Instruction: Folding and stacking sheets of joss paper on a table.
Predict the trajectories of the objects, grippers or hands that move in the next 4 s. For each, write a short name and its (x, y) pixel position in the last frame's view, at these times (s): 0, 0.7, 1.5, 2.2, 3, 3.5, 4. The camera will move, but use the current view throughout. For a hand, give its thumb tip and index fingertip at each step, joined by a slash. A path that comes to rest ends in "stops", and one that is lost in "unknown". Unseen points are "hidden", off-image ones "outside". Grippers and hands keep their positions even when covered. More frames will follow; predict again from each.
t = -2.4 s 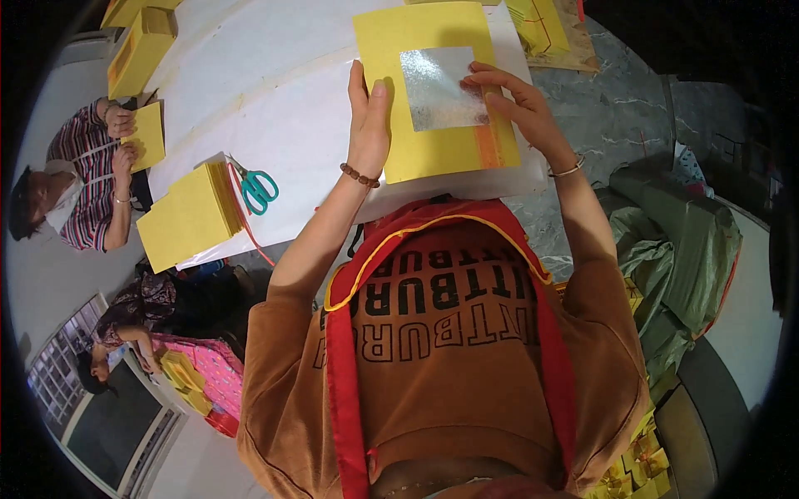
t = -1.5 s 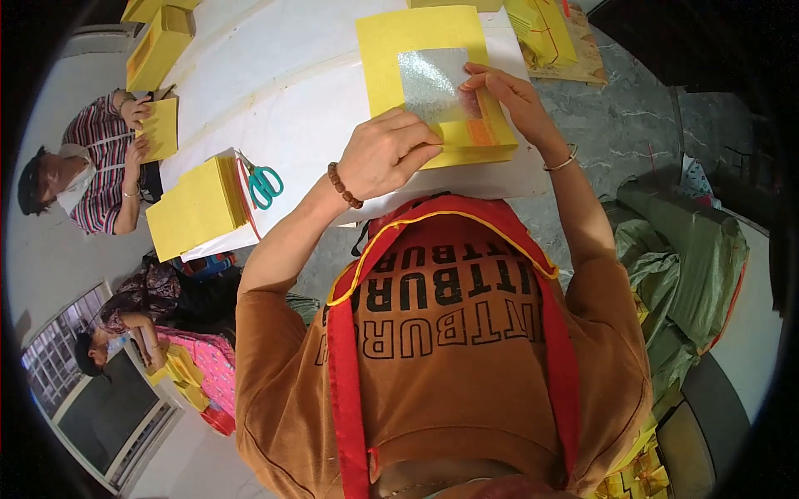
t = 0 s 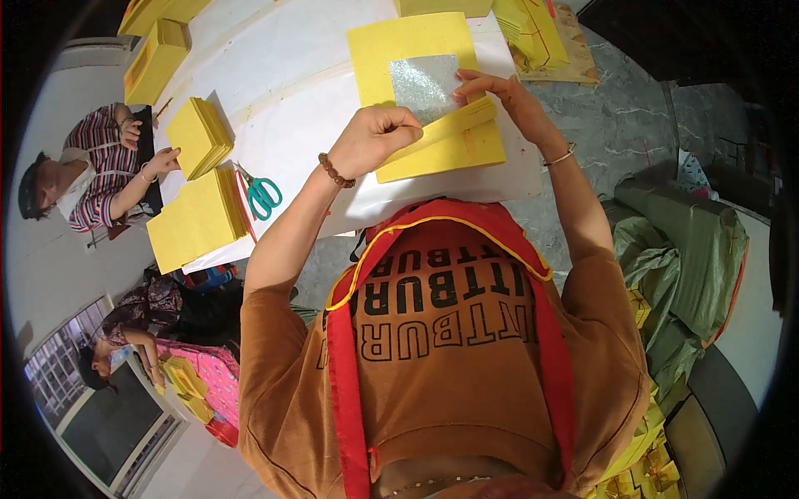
bunch of yellow joss paper sheets: (418, 77) (418, 82) (420, 80) (436, 134) (428, 114) stops
left hand: (416, 134)/(416, 138) (435, 178)/(449, 150) (416, 121)/(413, 110) (383, 154)/(395, 131) (388, 131)/(380, 109) (385, 128)/(365, 96) (381, 125)/(378, 99)
right hand: (508, 77)/(461, 95) (498, 79)/(463, 92) (472, 107)/(456, 84) (490, 132)/(481, 127) (480, 119)/(482, 94) (479, 120)/(480, 99) (481, 121)/(479, 101)

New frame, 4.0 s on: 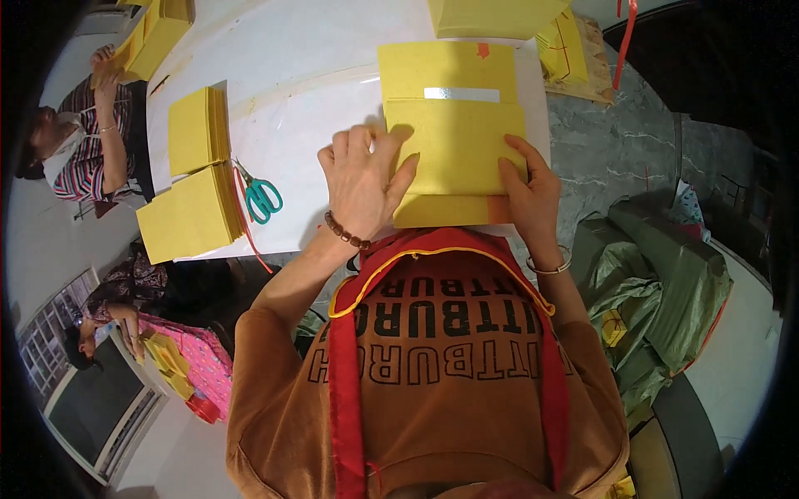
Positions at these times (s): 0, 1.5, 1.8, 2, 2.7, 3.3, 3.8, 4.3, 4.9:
bunch of yellow joss paper sheets: (456, 147) (455, 127) (327, 93) (333, 105) stops
bunch of yellow joss paper sheets: hidden hidden (452, 128) (452, 128) (452, 128) (457, 122) (453, 115) (455, 120) (464, 142)
left hand: (405, 154)/(406, 127) (439, 158)/(465, 120) (332, 120)/(332, 89) (355, 133)/(343, 103) (441, 205)/(453, 182) (455, 195)/(454, 188) (449, 181)/(446, 179) (417, 184)/(436, 155) (405, 162)/(397, 155)
right hand: (506, 162)/(507, 139) (553, 191)/(555, 146) (524, 189)/(527, 158) (511, 189)/(511, 168) (506, 178)/(499, 166) unknown

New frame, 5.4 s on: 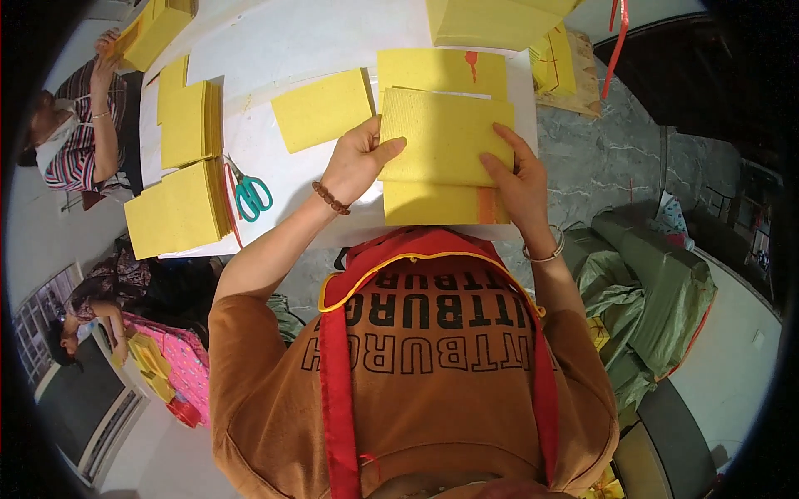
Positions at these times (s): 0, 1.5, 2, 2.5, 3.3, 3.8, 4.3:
bunch of yellow joss paper sheets: (447, 137) (446, 143) (321, 109) stops
left hand: (405, 141)/(403, 139) (451, 165)/(466, 130) (330, 131)/(337, 99) (343, 129)/(344, 97) (415, 177)/(426, 148) (451, 197)/(453, 188) (447, 215)/(471, 200)
right hand: (483, 158)/(496, 125) (514, 199)/(520, 151) (495, 201)/(498, 163) (489, 205)/(489, 175) (501, 177)/(489, 171) (517, 170)/(490, 173) (499, 186)/(489, 168)

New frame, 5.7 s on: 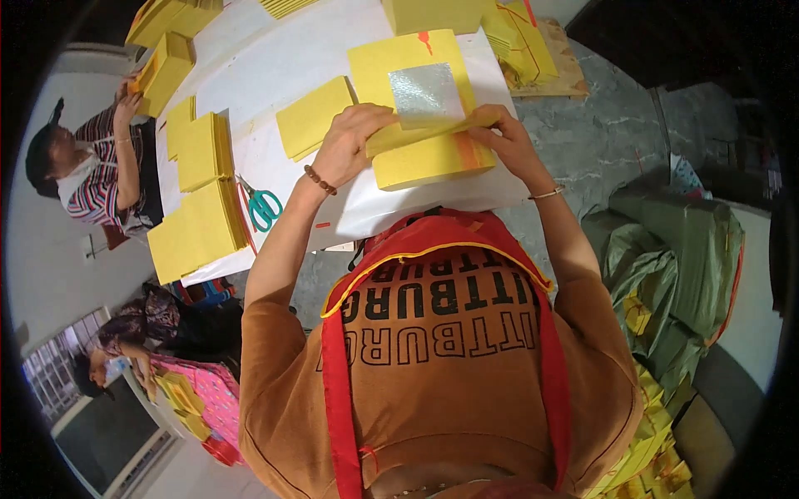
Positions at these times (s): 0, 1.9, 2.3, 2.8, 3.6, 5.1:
bunch of yellow joss paper sheets: (418, 100) (425, 126) (428, 117) (321, 114) (315, 112) (313, 110)
left hand: (391, 144)/(401, 116) (440, 151)/(443, 116) (434, 145)/(444, 109) (320, 125)/(327, 99) (356, 116)/(358, 85) (437, 148)/(435, 150)
right hand: (473, 133)/(470, 118) (462, 175)/(460, 138) (515, 126)/(502, 106) (512, 132)/(495, 113) (490, 137)/(471, 142) (498, 124)/(469, 132)

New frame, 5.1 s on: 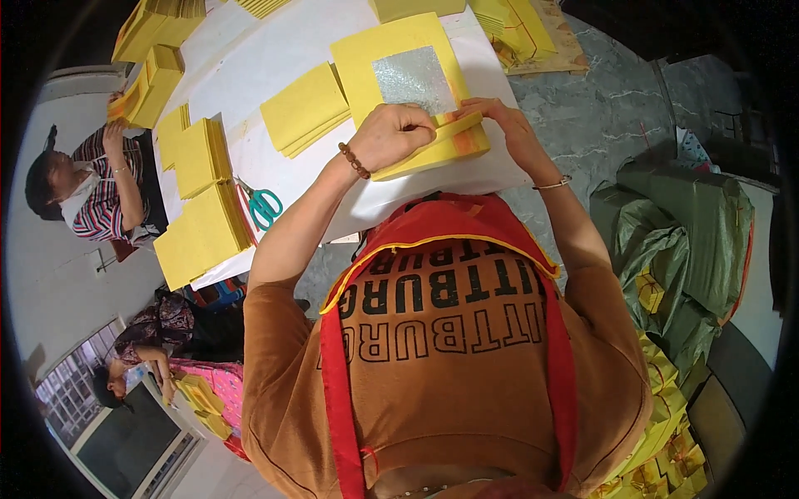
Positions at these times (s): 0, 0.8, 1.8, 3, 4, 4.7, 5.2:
bunch of yellow joss paper sheets: (403, 82) (418, 133) (409, 97) (410, 101) (307, 107) stops
left hand: (429, 135)/(428, 136) (372, 173)/(388, 158) (372, 103)/(364, 101) (439, 144)/(435, 100) (318, 123)/(322, 93) (331, 129)/(315, 90) (437, 159)/(437, 133)
right hand: (490, 104)/(461, 114) (472, 160)/(457, 140) (453, 98)/(454, 74) (450, 165)/(444, 128) (502, 107)/(486, 101) (481, 118)/(466, 119) (486, 103)/(464, 118)

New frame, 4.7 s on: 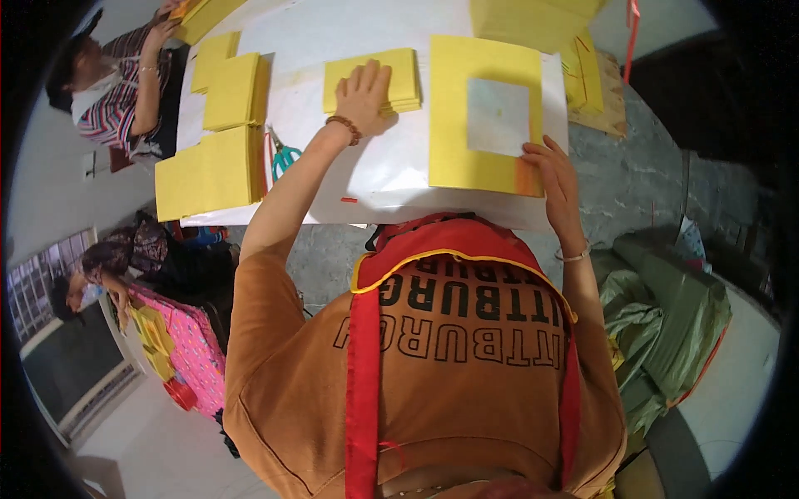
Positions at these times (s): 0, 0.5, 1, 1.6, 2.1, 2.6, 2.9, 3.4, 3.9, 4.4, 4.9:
bunch of yellow joss paper sheets: (487, 115) (484, 105) (484, 102) (490, 102) (487, 151) (481, 124) (481, 124) (481, 123) (479, 126) (486, 119) (370, 82)
left hand: (385, 112)/(384, 68) (491, 186)/(500, 162) (492, 162)/(487, 160) (464, 174)/(488, 132) (435, 169)/(454, 156) (445, 123)/(444, 126) (448, 119)/(448, 118) (498, 145)/(511, 116) (495, 160)/(506, 124) (480, 141)/(501, 108) (369, 103)/(387, 75)
right hand: (542, 163)/(526, 157) (551, 152)/(524, 155) (552, 150)/(522, 154) (526, 151)/(522, 139) (529, 187)/(524, 172) (525, 149)/(530, 123) (523, 144)/(532, 117) (522, 144)/(531, 118) (500, 188)/(511, 155) (571, 164)/(562, 137) (564, 164)/(546, 152)

